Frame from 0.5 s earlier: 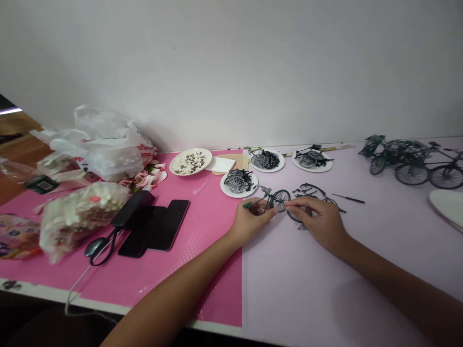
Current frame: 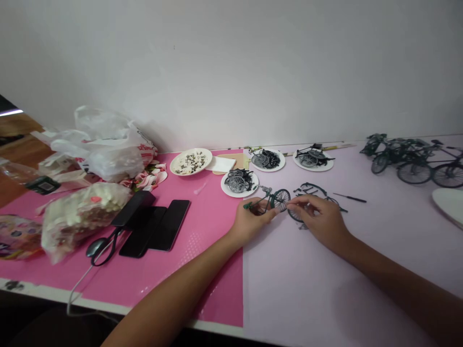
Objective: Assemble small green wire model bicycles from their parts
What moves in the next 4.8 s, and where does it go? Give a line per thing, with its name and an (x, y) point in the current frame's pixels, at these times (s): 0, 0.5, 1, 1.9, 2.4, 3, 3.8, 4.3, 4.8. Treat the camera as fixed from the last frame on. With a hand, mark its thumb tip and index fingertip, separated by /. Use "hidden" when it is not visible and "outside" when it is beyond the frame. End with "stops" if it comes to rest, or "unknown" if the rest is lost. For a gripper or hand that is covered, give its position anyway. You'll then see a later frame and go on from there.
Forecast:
right hand: (289, 204)/(289, 206) (288, 205)/(289, 208) (289, 204)/(293, 216) (287, 207)/(288, 210) (286, 205)/(291, 211) (288, 204)/(291, 217) (290, 205)/(292, 221) (288, 207)/(296, 220) (288, 209)/(293, 216)

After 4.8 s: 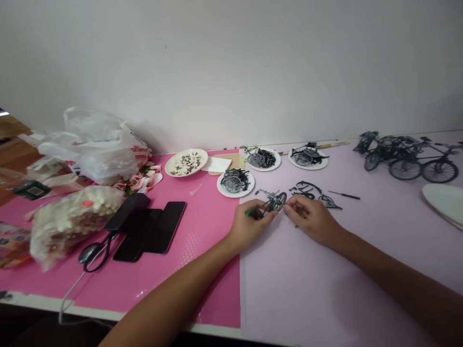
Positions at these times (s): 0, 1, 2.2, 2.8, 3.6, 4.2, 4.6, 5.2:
partly assembled green model bicycle: (268, 205) (267, 204) (270, 206) (271, 207) (272, 209) (274, 212) stops
left hand: (280, 211)/(269, 215) (280, 210)/(268, 215) (280, 213)/(273, 214) (280, 214)/(272, 217) (280, 216)/(275, 218) (281, 217)/(278, 220) stops
right hand: (284, 208)/(289, 215) (284, 209)/(289, 215) (291, 196)/(285, 197) (293, 196)/(287, 198) (293, 204)/(281, 205) (295, 203)/(283, 207) (298, 205)/(283, 209) (297, 204)/(280, 211)

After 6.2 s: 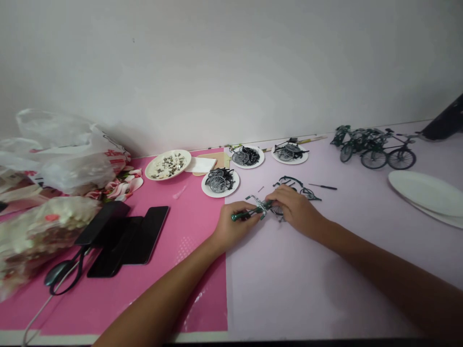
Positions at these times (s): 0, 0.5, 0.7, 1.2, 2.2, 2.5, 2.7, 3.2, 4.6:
partly assembled green model bicycle: (257, 209) (250, 201) stops
left hand: (263, 215)/(261, 216) (259, 206)/(253, 212) (261, 207)/(252, 214) (260, 207)/(252, 212) (259, 206)/(251, 212) (261, 207)/(252, 213) (260, 207)/(251, 214) (260, 207)/(251, 214) (261, 208)/(254, 213)
right hand: (277, 200)/(265, 205) (270, 199)/(276, 204) (269, 204)/(273, 209) (269, 204)/(272, 209) (268, 204)/(268, 207) (269, 201)/(272, 211) (268, 203)/(270, 207) (268, 200)/(275, 208) (268, 205)/(270, 208)

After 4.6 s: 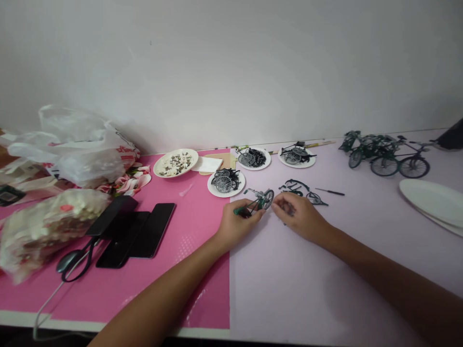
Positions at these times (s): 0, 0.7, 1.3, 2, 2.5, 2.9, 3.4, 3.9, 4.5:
right hand: (274, 206)/(275, 210) (273, 209)/(275, 211) (273, 208)/(278, 214) (274, 204)/(281, 218) (273, 204)/(279, 217) (273, 204)/(277, 215) (273, 203)/(280, 216) (273, 204)/(275, 211) (272, 205)/(274, 205)

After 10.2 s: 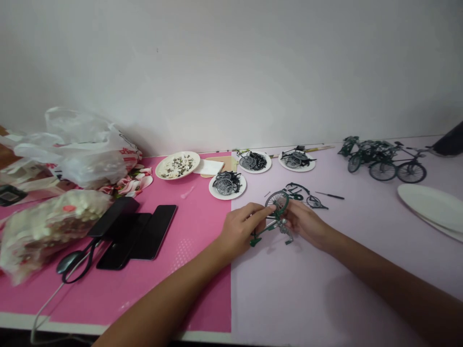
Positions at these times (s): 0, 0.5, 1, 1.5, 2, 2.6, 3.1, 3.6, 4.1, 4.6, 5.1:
partly assembled green model bicycle: (274, 218) (274, 218) (271, 215) (271, 216) (271, 215) (270, 214) (270, 215) (271, 215) (273, 219) (272, 213) (270, 201)
left hand: (260, 220)/(274, 209) (262, 223)/(275, 209) (262, 221)/(274, 207) (262, 221)/(274, 207) (261, 221)/(274, 207) (262, 221)/(274, 207) (263, 222)/(274, 207) (264, 223)/(274, 208) (255, 220)/(275, 208) (259, 211)/(267, 197) (260, 223)/(266, 196)
right hand: (278, 199)/(282, 213) (277, 204)/(280, 211) (274, 201)/(278, 211) (275, 202)/(279, 210) (276, 201)/(279, 214) (275, 202)/(277, 213) (274, 204)/(276, 211) (275, 206)/(277, 212) (277, 198)/(278, 208) (272, 209)/(277, 206) (280, 195)/(280, 193)

